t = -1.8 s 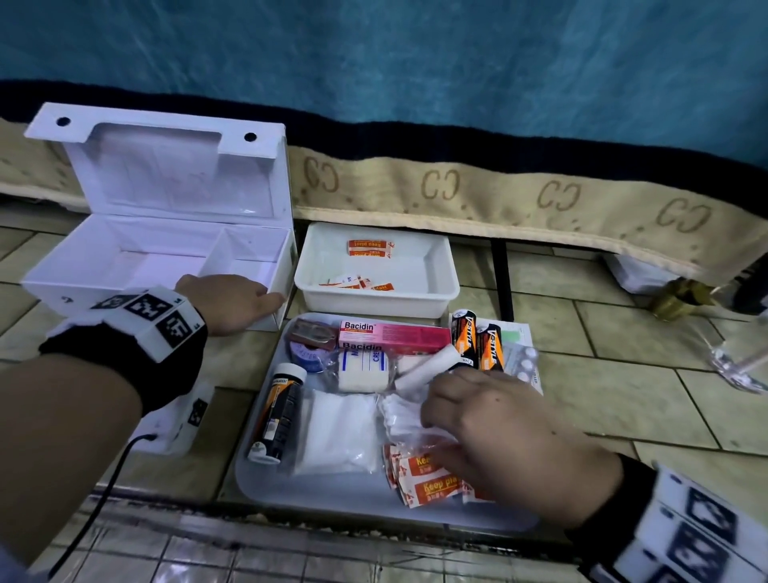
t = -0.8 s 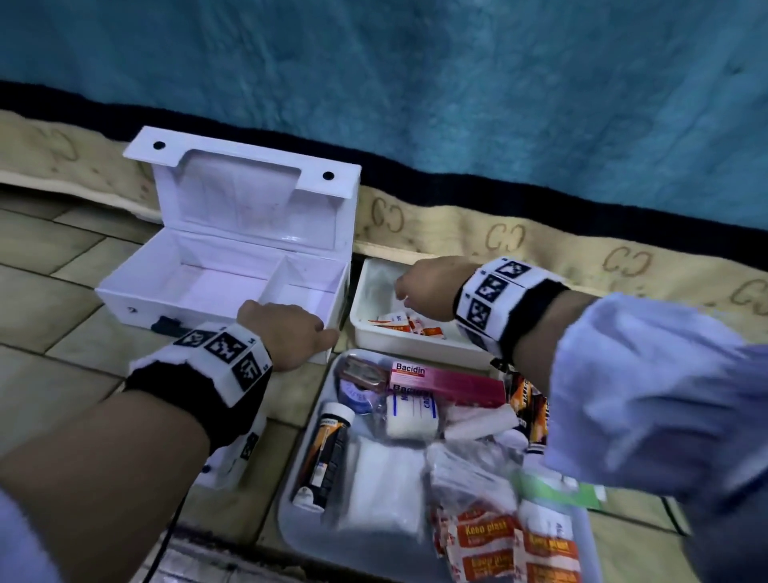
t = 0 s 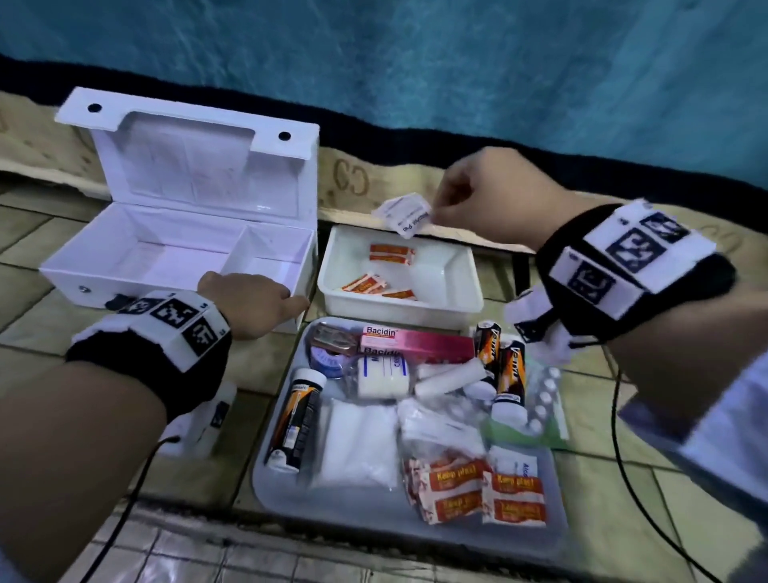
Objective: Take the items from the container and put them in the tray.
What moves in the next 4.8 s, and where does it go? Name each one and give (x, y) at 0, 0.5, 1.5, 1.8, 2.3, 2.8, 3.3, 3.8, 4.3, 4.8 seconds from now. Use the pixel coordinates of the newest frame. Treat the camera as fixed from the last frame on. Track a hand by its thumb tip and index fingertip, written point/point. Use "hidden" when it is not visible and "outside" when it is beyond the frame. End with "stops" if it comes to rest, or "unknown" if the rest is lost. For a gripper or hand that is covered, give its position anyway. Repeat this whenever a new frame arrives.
white alcohol pad sachet: (404, 214) (529, 434) (506, 442) stops
orange Keep Plast plaster strip: (370, 285) (370, 285) (370, 285) (370, 285) (355, 288) (471, 287) (488, 474) stops
long orange plaster strip: (400, 295) (400, 295) (400, 295) (400, 295) (400, 295) (400, 295) (400, 295) (400, 295) (389, 297) (414, 283)
right hand: (431, 213)/(435, 217) (552, 448)/(568, 465) (469, 301)/(487, 304) (394, 266)/(381, 253) (364, 275)/(395, 275) (494, 282)/(490, 280) (543, 512)/(542, 514) (468, 323)/(472, 326) (403, 281)/(392, 282) (428, 258)/(436, 258)

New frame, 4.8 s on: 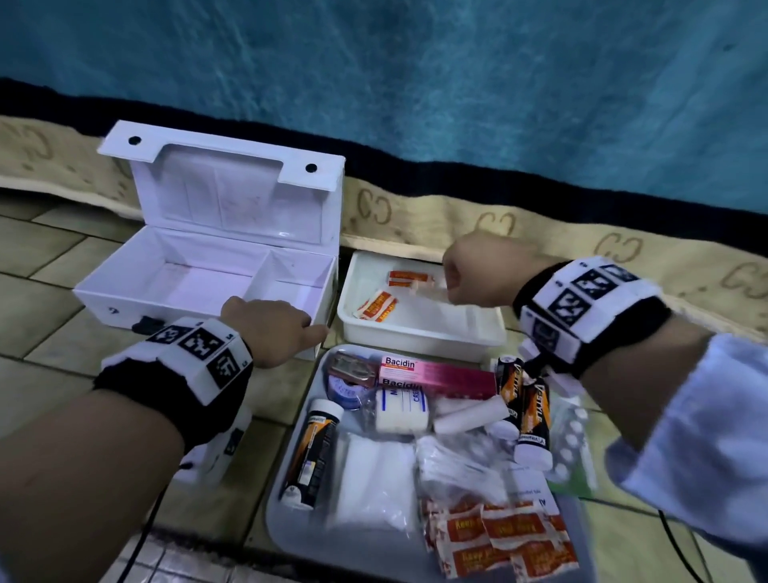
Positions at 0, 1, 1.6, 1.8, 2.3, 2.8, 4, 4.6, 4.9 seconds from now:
long orange plaster strip: (434, 313) (457, 500) (480, 507) stops
orange Keep Plast plaster strip: (409, 279) (409, 279) (409, 279) (409, 279) (407, 286) (404, 294) (537, 494) (520, 476) (520, 476)
right hand: (450, 288)/(457, 289) outside/(493, 558) (437, 307)/(424, 283) (424, 297)/(425, 287) (421, 315)/(404, 293) (428, 322)/(439, 315) (547, 493)/(516, 481) (435, 294)/(430, 301) (406, 302)/(373, 287)

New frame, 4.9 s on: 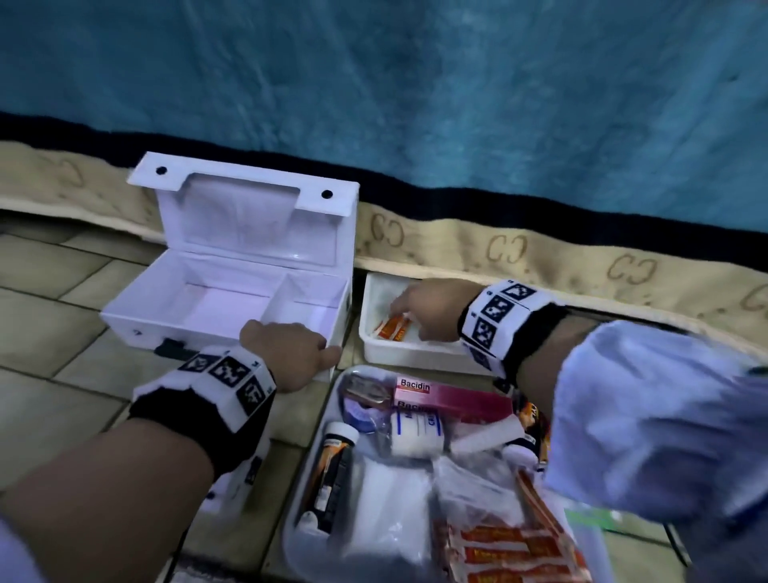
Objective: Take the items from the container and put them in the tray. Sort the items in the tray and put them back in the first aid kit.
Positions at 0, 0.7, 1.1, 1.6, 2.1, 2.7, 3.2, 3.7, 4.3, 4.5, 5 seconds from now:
orange Keep Plast plaster strip: (392, 327) (405, 312) (526, 423) (537, 569) stops
black and orange tube with white cap: (526, 429) (526, 429) (526, 429) (526, 429) (526, 429) (526, 429) (526, 429) (544, 415) (560, 410) (568, 378) (239, 261)
black and orange tube with white cap: (564, 461) (564, 461) (564, 461) (564, 461) (564, 461) (564, 461) (564, 461) (594, 472) (653, 461) (683, 414) (289, 251)
left hand: (332, 348)/(311, 365) (329, 347)/(305, 367) (337, 344)/(304, 368) (336, 342)/(304, 364) (332, 344)/(303, 366) (335, 344)/(303, 367) (351, 342)/(321, 347) (573, 454)/(559, 364) (577, 457)/(572, 353) (595, 425)/(579, 301) (265, 296)/(272, 223)
right hand: (420, 324)/(387, 309) (420, 312)/(425, 309) (540, 409)/(536, 406) (533, 489)/(534, 475) (444, 357)/(437, 353) (446, 364)/(418, 343) (592, 422)/(570, 393) (562, 499)/(538, 420) (596, 488)/(587, 416) (607, 453)/(608, 380) (296, 311)/(312, 257)

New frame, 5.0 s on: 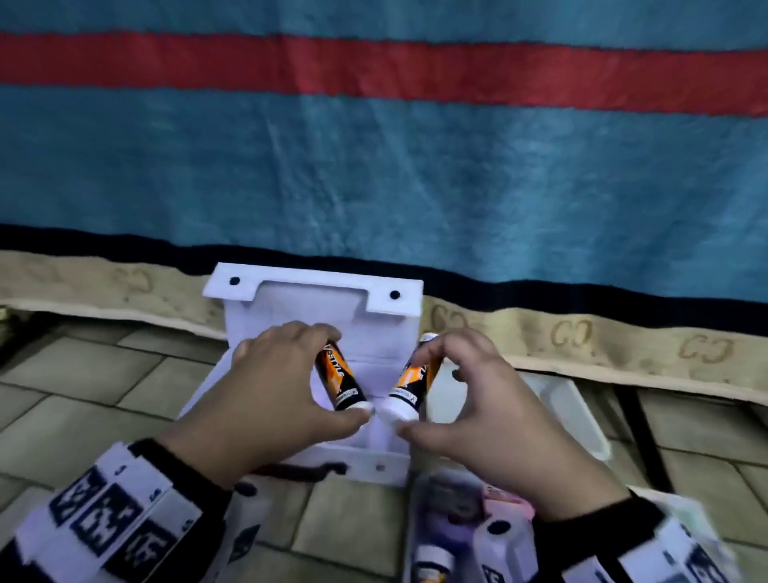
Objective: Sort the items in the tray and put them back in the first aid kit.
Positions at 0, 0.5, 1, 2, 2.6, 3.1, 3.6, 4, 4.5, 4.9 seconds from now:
black and orange tube with white cap: (341, 380) (234, 400) (220, 419) (228, 432) (239, 427) stops
black and orange tube with white cap: (414, 380) (246, 360) (244, 377) (234, 412) stops
black and orange tube with white cap: (432, 565) (432, 565) (432, 565) (432, 565) (432, 565) (432, 565) (432, 565) outside (441, 564) (390, 436)
pink Bacidin box: (506, 501) (506, 501) (506, 501) (506, 501) (506, 501) (506, 501) (506, 501) (506, 501) (537, 506) (558, 488)
left hand: (372, 418)/(354, 330) (271, 409)/(254, 379) (230, 414)/(226, 436) (234, 441)/(261, 387) (239, 430)/(257, 393) (232, 479)/(245, 426) outside/(451, 570) outside (397, 565)/(429, 542) (368, 453)/(385, 429)
right hand: (395, 427)/(408, 368) (276, 350)/(272, 372) (276, 351)/(262, 378) (270, 412)/(258, 396) (269, 412)/(249, 400) (272, 359)/(268, 348) (597, 578)/(587, 564) outside (596, 501)/(560, 463) (611, 489)/(574, 472)

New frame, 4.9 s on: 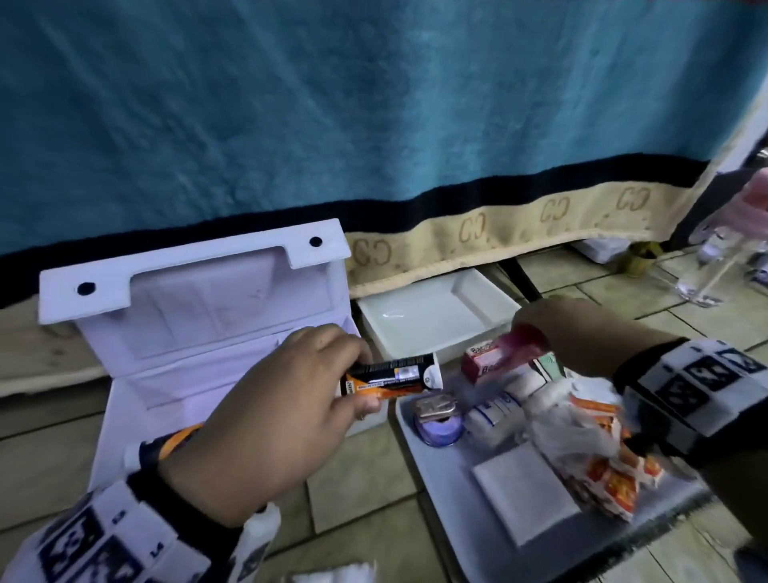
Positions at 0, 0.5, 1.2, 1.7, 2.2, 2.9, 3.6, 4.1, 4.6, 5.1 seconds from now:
black and orange tube with white cap: (390, 377) (146, 351) (131, 403) (177, 440) (177, 443) (188, 439) (181, 443) (166, 449) stops
pink Bacidin box: (504, 353) (350, 292) (223, 393) (224, 403) (213, 408) (242, 398) (226, 400) (186, 411) stops
small white gauze packet: (334, 575) (334, 575) (334, 575) (334, 575) (334, 575) (334, 575) (334, 575) (334, 575) (370, 550) (487, 485)
left hand: (387, 403)/(377, 375) (154, 369)/(140, 373) (127, 408)/(114, 387) (165, 518)/(144, 462) (171, 450)/(163, 412) (191, 435)/(215, 372) (178, 444)/(187, 399) (356, 582)/(345, 521) (374, 533)/(362, 512) (441, 408)/(451, 376)
right hand: (541, 335)/(511, 336) (382, 304)/(360, 284) (217, 393)/(205, 384) (243, 402)/(209, 396) (240, 399)/(204, 398) (248, 399)/(218, 396) (241, 393)/(206, 380) (329, 352)/(303, 325) (479, 381)/(464, 356) (516, 404)/(499, 369)

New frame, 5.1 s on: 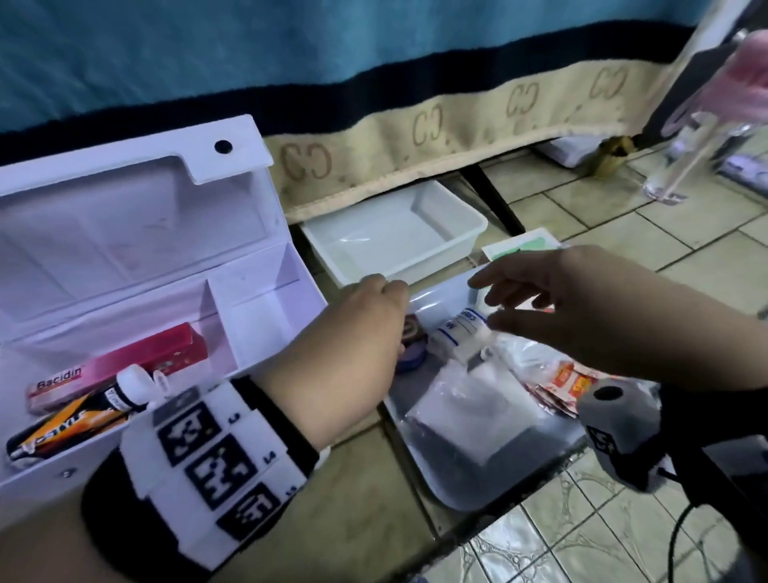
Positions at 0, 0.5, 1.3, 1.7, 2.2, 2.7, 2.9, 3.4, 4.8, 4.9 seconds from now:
blue tape roll: (410, 353) (419, 350) (195, 322) (161, 348) (164, 371) (138, 380) (138, 380) (138, 380) hidden hidden
small clear case with metal clips: (410, 329) (342, 322) (194, 305) (178, 345) (209, 323) (197, 346) (200, 371) (195, 379) (223, 367) (223, 367)
left hand: (400, 333)/(409, 298) (415, 347)/(403, 330) (211, 334)/(188, 294) (187, 356)/(159, 322) (201, 381)/(174, 350) (155, 348)/(164, 335) (157, 348)/(164, 335) (151, 351)/(156, 353) (482, 311)/(451, 281) (488, 320)/(454, 286)
right hand: (479, 318)/(460, 284) (456, 312)/(441, 286) (177, 295)/(180, 284) (162, 358)/(139, 333) (193, 321)/(192, 308) (176, 346)/(185, 319) (178, 372)/(183, 338) (185, 364)/(194, 339) (603, 260)/(601, 247) (602, 266)/(599, 250)

